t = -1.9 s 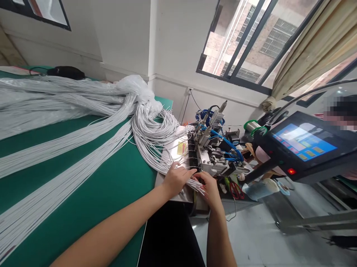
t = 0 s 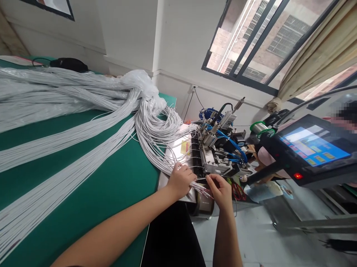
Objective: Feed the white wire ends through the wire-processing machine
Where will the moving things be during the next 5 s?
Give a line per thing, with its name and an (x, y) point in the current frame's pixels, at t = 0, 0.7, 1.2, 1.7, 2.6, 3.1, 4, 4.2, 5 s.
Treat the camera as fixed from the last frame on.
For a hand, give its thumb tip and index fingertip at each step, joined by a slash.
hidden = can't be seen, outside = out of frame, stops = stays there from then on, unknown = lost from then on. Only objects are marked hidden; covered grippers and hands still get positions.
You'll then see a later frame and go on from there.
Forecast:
single white wire: (201, 179) (202, 178) (204, 182) (203, 178) (199, 168) hidden hidden hidden hidden
right hand: (208, 177)/(207, 180) (211, 177)/(210, 182) (213, 180)/(212, 184) (209, 177)/(211, 183) (214, 189)/(212, 190) (210, 184)/(208, 186) (214, 181)/(213, 184) (214, 180)/(213, 184) (210, 177)/(210, 183)

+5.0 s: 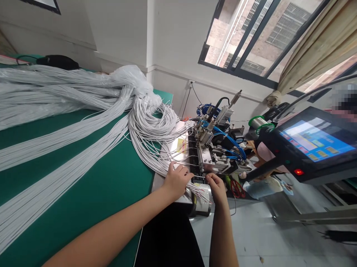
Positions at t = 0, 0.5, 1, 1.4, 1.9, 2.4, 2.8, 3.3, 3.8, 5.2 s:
single white wire: (199, 177) (198, 177) (194, 166) hidden hidden hidden hidden hidden hidden hidden
single white wire: hidden hidden hidden hidden (200, 174) (200, 178) (199, 179) (198, 178) (199, 177) (194, 166)
left hand: (184, 181)/(193, 176) (184, 183)/(192, 176) (189, 177)/(191, 175) (191, 177)/(192, 176) (189, 174)/(193, 170) (190, 175)/(188, 178) (186, 176)/(187, 179) (183, 177)/(187, 178) (185, 175)/(192, 177) (185, 179)/(192, 173)
right hand: (207, 176)/(208, 182) (209, 178)/(208, 185) (211, 191)/(209, 192) (205, 189)/(203, 188) (210, 178)/(209, 179) (210, 176)/(207, 176) (209, 179)/(206, 178) (212, 180)/(209, 180) (206, 176)/(207, 181) (212, 202)/(212, 207)

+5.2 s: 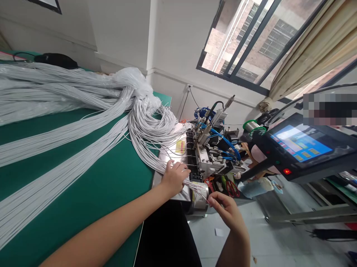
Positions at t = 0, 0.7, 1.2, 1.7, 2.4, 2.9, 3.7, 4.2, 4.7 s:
small orange hand tool: hidden (212, 195) (209, 187) (211, 192) hidden hidden hidden (213, 205) hidden
right hand: (209, 199)/(209, 204) (211, 182)/(209, 181) (209, 177)/(206, 175) (207, 178)/(204, 178) (204, 175)/(205, 181) (204, 175)/(205, 181) (208, 197)/(205, 197) (212, 181)/(209, 185) (209, 171)/(205, 176)

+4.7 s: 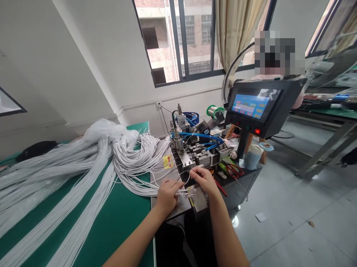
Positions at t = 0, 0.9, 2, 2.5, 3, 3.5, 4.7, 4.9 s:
single white wire: (187, 179) (191, 180) (180, 175) hidden hidden hidden hidden hidden
left hand: (174, 192)/(185, 185) (175, 193)/(186, 182) (179, 187)/(184, 182) (180, 186)/(184, 179) (176, 190)/(184, 187) (175, 191)/(184, 187) (177, 191)/(187, 183) (177, 188)/(186, 182)
right hand: (191, 171)/(192, 177) (196, 176)/(198, 181) (193, 189)/(191, 191) (191, 178)/(190, 180) (192, 174)/(193, 178) (194, 175)/(194, 179) (196, 176)/(200, 181) (198, 175)/(201, 182)

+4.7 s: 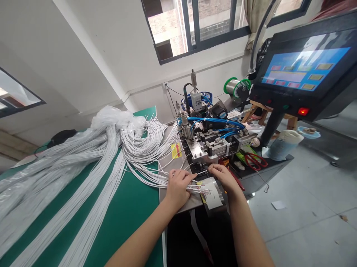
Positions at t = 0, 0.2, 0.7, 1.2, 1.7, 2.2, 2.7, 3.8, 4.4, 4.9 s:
bundle of white wires: (191, 188) (191, 189) (190, 186) (186, 181) (191, 188) (198, 191) (195, 186) (195, 188) (193, 188) (192, 189)
small orange hand tool: hidden hidden hidden hidden hidden hidden (217, 186) hidden (223, 187) (227, 190)
single white wire: (202, 173) (201, 173) (191, 165) hidden hidden hidden hidden hidden hidden hidden
single white wire: hidden hidden hidden hidden (199, 179) (203, 177) (199, 176) (202, 172) (190, 165) hidden
left hand: (186, 184)/(197, 176) (186, 181)/(196, 175) (183, 182)/(193, 173) (180, 175)/(185, 172) (188, 185)/(192, 185) (194, 186)/(196, 184) (191, 178)/(195, 179) (189, 182)/(199, 174) (191, 178)/(193, 169) (191, 179)/(195, 176)
right hand: (208, 168)/(212, 174) (211, 168)/(214, 174) (201, 179)/(200, 179) (201, 171)/(203, 177) (207, 179)/(208, 183) (209, 174)/(210, 175) (208, 171)/(205, 171) (208, 169)/(212, 174) (218, 174)/(218, 180) (213, 189)/(215, 196)

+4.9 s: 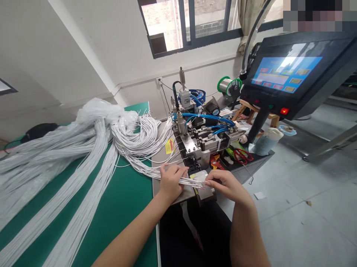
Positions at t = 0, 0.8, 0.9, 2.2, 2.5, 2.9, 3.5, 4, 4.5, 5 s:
small orange hand tool: (218, 181) (213, 180) (212, 179) hidden (216, 179) (215, 176) (214, 171) (212, 172) (213, 180) (213, 180)
single white wire: hidden (196, 170) (196, 171) (195, 167) (185, 161) hidden hidden hidden hidden hidden
left hand: (185, 172)/(189, 169) (186, 175)/(191, 173) (185, 175)/(191, 173) (183, 177)/(191, 168) (184, 171)/(189, 167) (184, 173)/(190, 166) (180, 170)/(183, 173) (178, 175)/(184, 176) (176, 177)/(189, 170) (178, 177)/(192, 167)
right hand: (206, 180)/(207, 186) (203, 164)/(203, 168) (201, 163)/(202, 168) (205, 162)/(206, 169) (209, 164)/(209, 170) (196, 175)/(194, 175) (200, 166)/(200, 169) (200, 166)/(197, 168) (201, 166)/(200, 167) (201, 163)/(201, 166)

